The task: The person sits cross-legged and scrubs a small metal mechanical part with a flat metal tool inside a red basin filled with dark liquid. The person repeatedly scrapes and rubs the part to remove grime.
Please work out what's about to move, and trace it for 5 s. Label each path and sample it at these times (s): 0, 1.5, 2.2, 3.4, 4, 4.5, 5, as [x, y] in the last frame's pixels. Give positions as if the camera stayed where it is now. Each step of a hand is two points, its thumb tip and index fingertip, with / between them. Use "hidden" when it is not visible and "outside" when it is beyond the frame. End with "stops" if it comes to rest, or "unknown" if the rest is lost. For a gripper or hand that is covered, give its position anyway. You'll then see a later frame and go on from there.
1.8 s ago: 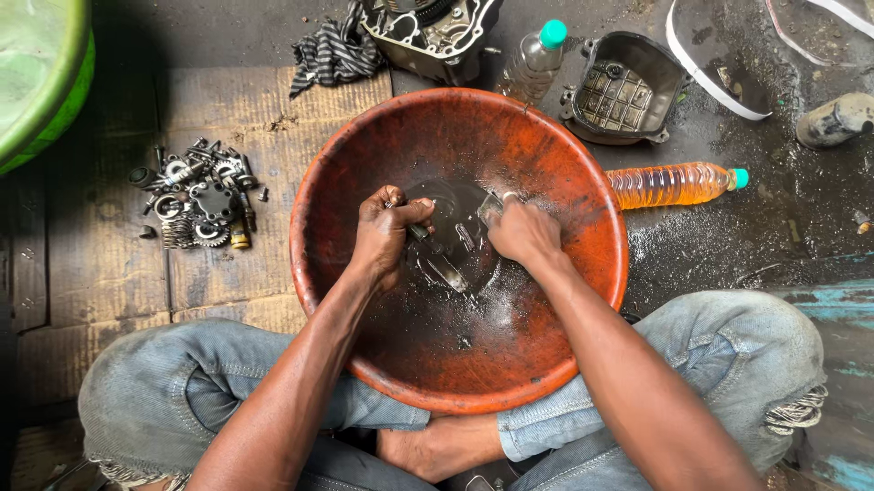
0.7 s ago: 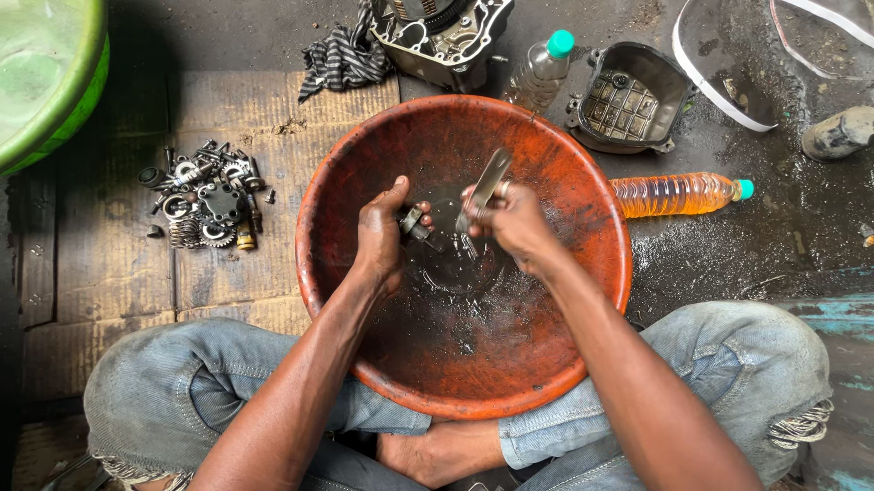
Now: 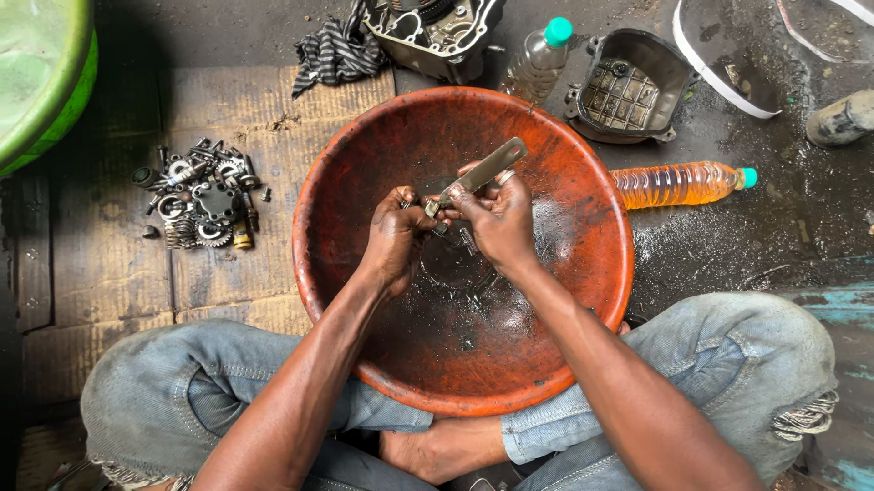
small metal camshaft with bearing: [433, 211] [428, 228] [430, 242] [402, 217] [414, 225] [420, 219] [417, 215]
flat metal scraper blade: [483, 172] [471, 172] [459, 188] [449, 258] stops
left hand: [430, 219]/[413, 195] [412, 233]/[408, 210] [412, 239]/[436, 217] [415, 178]/[416, 191] [407, 184]/[416, 200] [411, 186]/[420, 201] [394, 180]/[411, 196]
right hand: [458, 195]/[462, 174] [443, 207]/[446, 186] [437, 220]/[440, 208] [485, 248]/[481, 237] [452, 223]/[421, 222] [460, 217]/[427, 220] [461, 221]/[426, 223]

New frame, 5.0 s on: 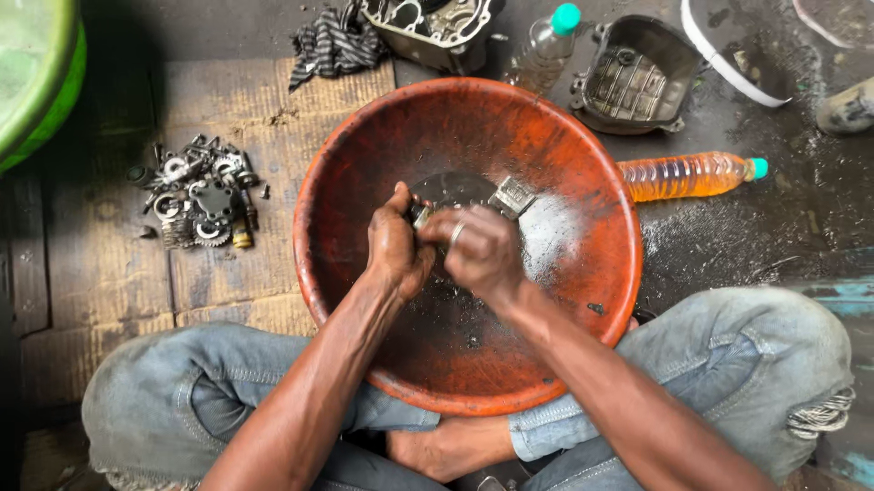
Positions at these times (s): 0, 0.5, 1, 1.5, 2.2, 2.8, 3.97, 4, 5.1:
small metal camshaft with bearing: [422, 218] [425, 221] [430, 219] [434, 225] [433, 224] [441, 230] [425, 235] [426, 234] [418, 241]
flat metal scraper blade: [457, 264] [457, 264] [457, 264] [457, 264] [457, 264] [457, 264] [457, 264] [457, 264] [470, 186]
left hand: [399, 182]/[416, 198] [402, 182]/[420, 197] [413, 184]/[429, 195] [421, 189]/[433, 198] [427, 196]/[427, 199] [434, 213]/[434, 206] [416, 189]/[430, 207] [414, 188]/[427, 207] [397, 207]/[405, 208]
right hand: [468, 224]/[432, 227] [470, 218]/[439, 219] [462, 209]/[444, 203] [477, 220]/[445, 220] [477, 224]/[448, 222] [463, 220]/[448, 229] [476, 262]/[468, 251] [470, 264]/[467, 251] [447, 209]/[444, 201]

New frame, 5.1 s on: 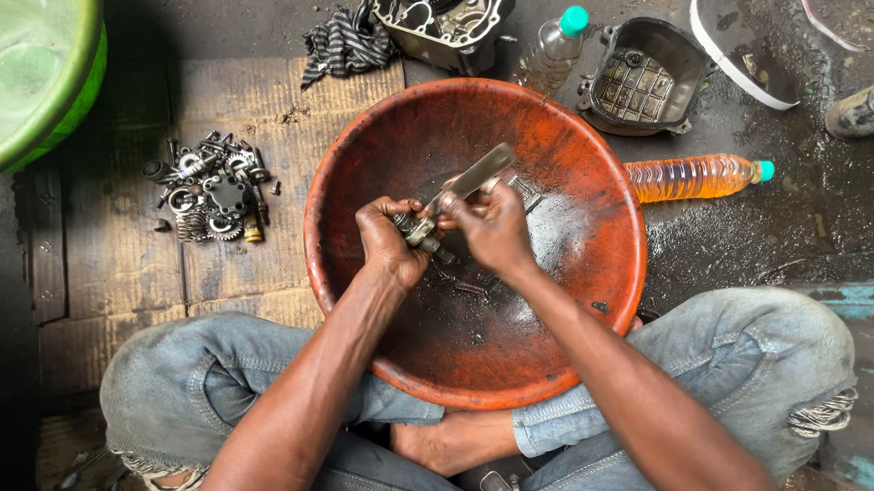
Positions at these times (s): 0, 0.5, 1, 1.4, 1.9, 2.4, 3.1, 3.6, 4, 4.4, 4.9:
small metal camshaft with bearing: [421, 233] [411, 231] [420, 233] [422, 235] [427, 237] [429, 239] [432, 244] [433, 245] [431, 249] [427, 244] [423, 242]
flat metal scraper blade: [471, 179] [454, 194] [454, 180] [449, 177] [451, 182] [459, 183] [457, 201] [451, 201] [446, 207] [443, 205] [446, 195]
left hand: [400, 200]/[407, 200] [383, 173]/[413, 196] [388, 159]/[424, 192] [402, 158]/[434, 195] [401, 158]/[437, 183] [410, 167]/[423, 178] [398, 164]/[430, 190] [396, 157]/[430, 187] [399, 160]/[430, 186] [382, 154]/[421, 185] [381, 156]/[421, 188]
right hand: [449, 201]/[446, 193] [435, 225]/[431, 213] [435, 218]/[429, 212] [436, 220]/[431, 211] [436, 229]/[435, 220] [437, 222]/[439, 218] [437, 230]/[436, 224] [440, 231]/[437, 226] [450, 230]/[436, 232] [450, 229]/[433, 226] [447, 223]/[433, 214]

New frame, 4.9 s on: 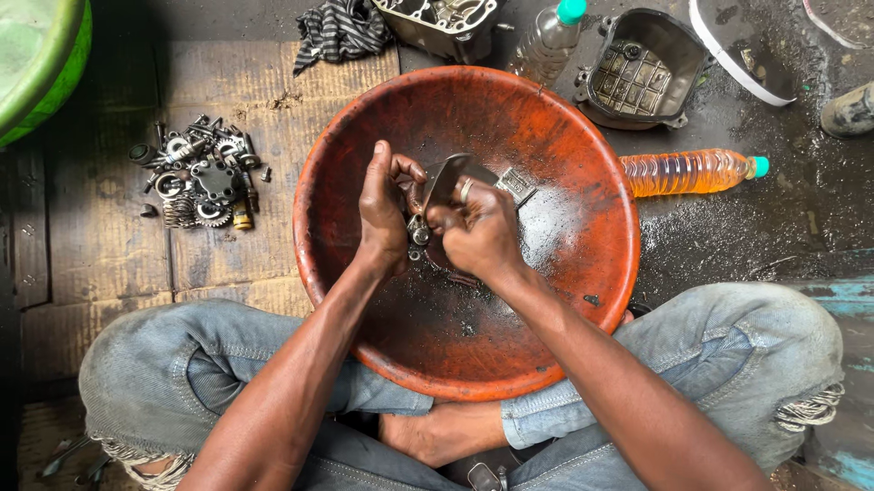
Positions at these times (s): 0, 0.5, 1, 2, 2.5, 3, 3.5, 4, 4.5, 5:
small metal camshaft with bearing: [418, 233] [418, 232] [408, 222] [411, 210] [430, 211] [429, 213] [427, 212] [429, 212] [424, 212] [433, 231]
flat metal scraper blade: [441, 185] [446, 177] [451, 176] [470, 181] [477, 161] stops
left hand: [376, 144]/[416, 178] [369, 144]/[413, 182] [345, 149]/[386, 183] [379, 153]/[390, 181] [427, 183]/[439, 186] [424, 194]/[438, 196] [419, 190]/[428, 199] [420, 193]/[426, 200] [414, 186]/[429, 192] [434, 196]/[450, 211]
right hand: [443, 214]/[428, 205] [436, 215]/[427, 210] [429, 214]/[430, 210] [433, 214]/[427, 210] [453, 198]/[448, 198] [446, 199]/[442, 196] [444, 198]/[440, 192] [442, 199]/[439, 195] [443, 202]/[441, 198] [462, 182]/[465, 184]

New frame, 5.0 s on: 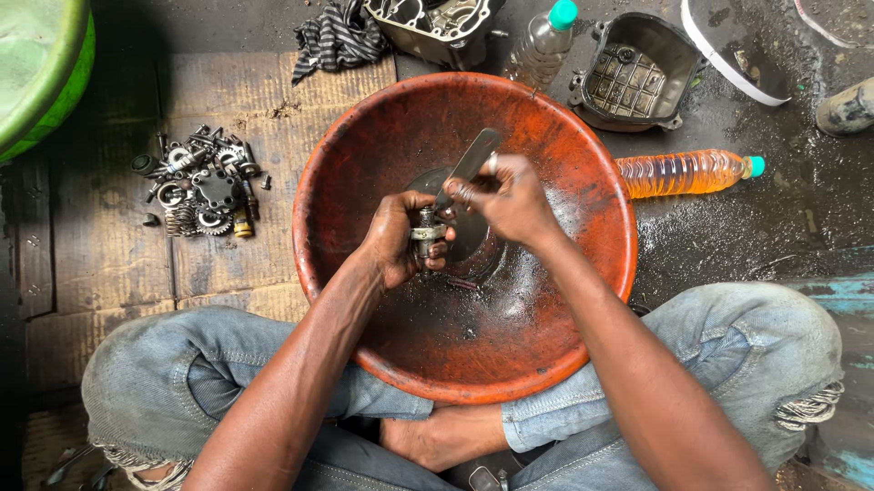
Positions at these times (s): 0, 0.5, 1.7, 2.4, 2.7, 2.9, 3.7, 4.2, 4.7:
small metal camshaft with bearing: [427, 233] [426, 239] [430, 233] [428, 238] [424, 236] [429, 232] [430, 236] [411, 223] [412, 232]
flat metal scraper blade: [468, 165] [492, 147] [475, 182] [445, 194] [479, 163] [451, 190] [495, 157] [468, 217] [446, 279]
small brush with metal ferrule: [516, 184] [516, 184] [516, 184] [516, 184] [516, 184] [516, 184] [516, 184] [516, 184] [500, 192]
left hand: [428, 199]/[444, 213] [424, 208]/[436, 217] [424, 201]/[439, 215] [429, 203]/[426, 216] [423, 199]/[434, 215] [428, 199]/[429, 218] [426, 201]/[435, 212] [402, 190]/[413, 202] [407, 197]/[420, 204]
right hand: [455, 184]/[458, 186] [456, 184]/[456, 183] [461, 200]/[450, 204] [445, 209]/[429, 194] [447, 203]/[440, 198] [449, 209]/[441, 209] [459, 201]/[446, 199] [461, 203]/[445, 199] [481, 224]/[500, 194]

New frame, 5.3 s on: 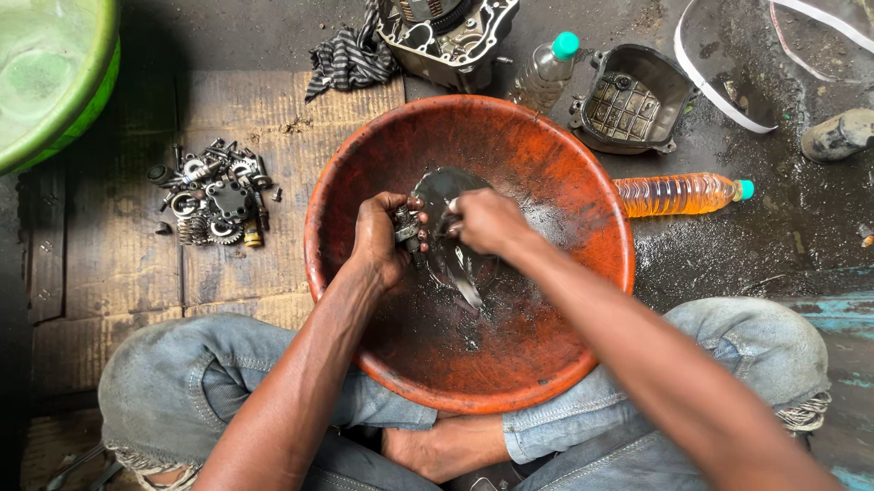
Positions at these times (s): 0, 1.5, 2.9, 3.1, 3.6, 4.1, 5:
small metal camshaft with bearing: [407, 229] [422, 245] [422, 247] [423, 239] [409, 235] [406, 234] [437, 246]
flat metal scraper blade: [463, 281] hidden hidden [482, 300] [486, 167] [437, 218] [487, 198]
small brush with metal ferrule: [449, 222] hidden [487, 207] [487, 207] hidden hidden hidden
left hand: [400, 198]/[416, 203] [421, 209]/[436, 209] [415, 196]/[426, 219] [420, 208]/[428, 215] [410, 181]/[416, 219] [405, 203]/[412, 212] [443, 201]/[457, 220]
right hand: [474, 222]/[462, 216] [468, 236]/[429, 231] [464, 290]/[470, 277] [475, 282]/[467, 263] [475, 180]/[483, 164] [473, 234]/[459, 218] [465, 218]/[462, 210]

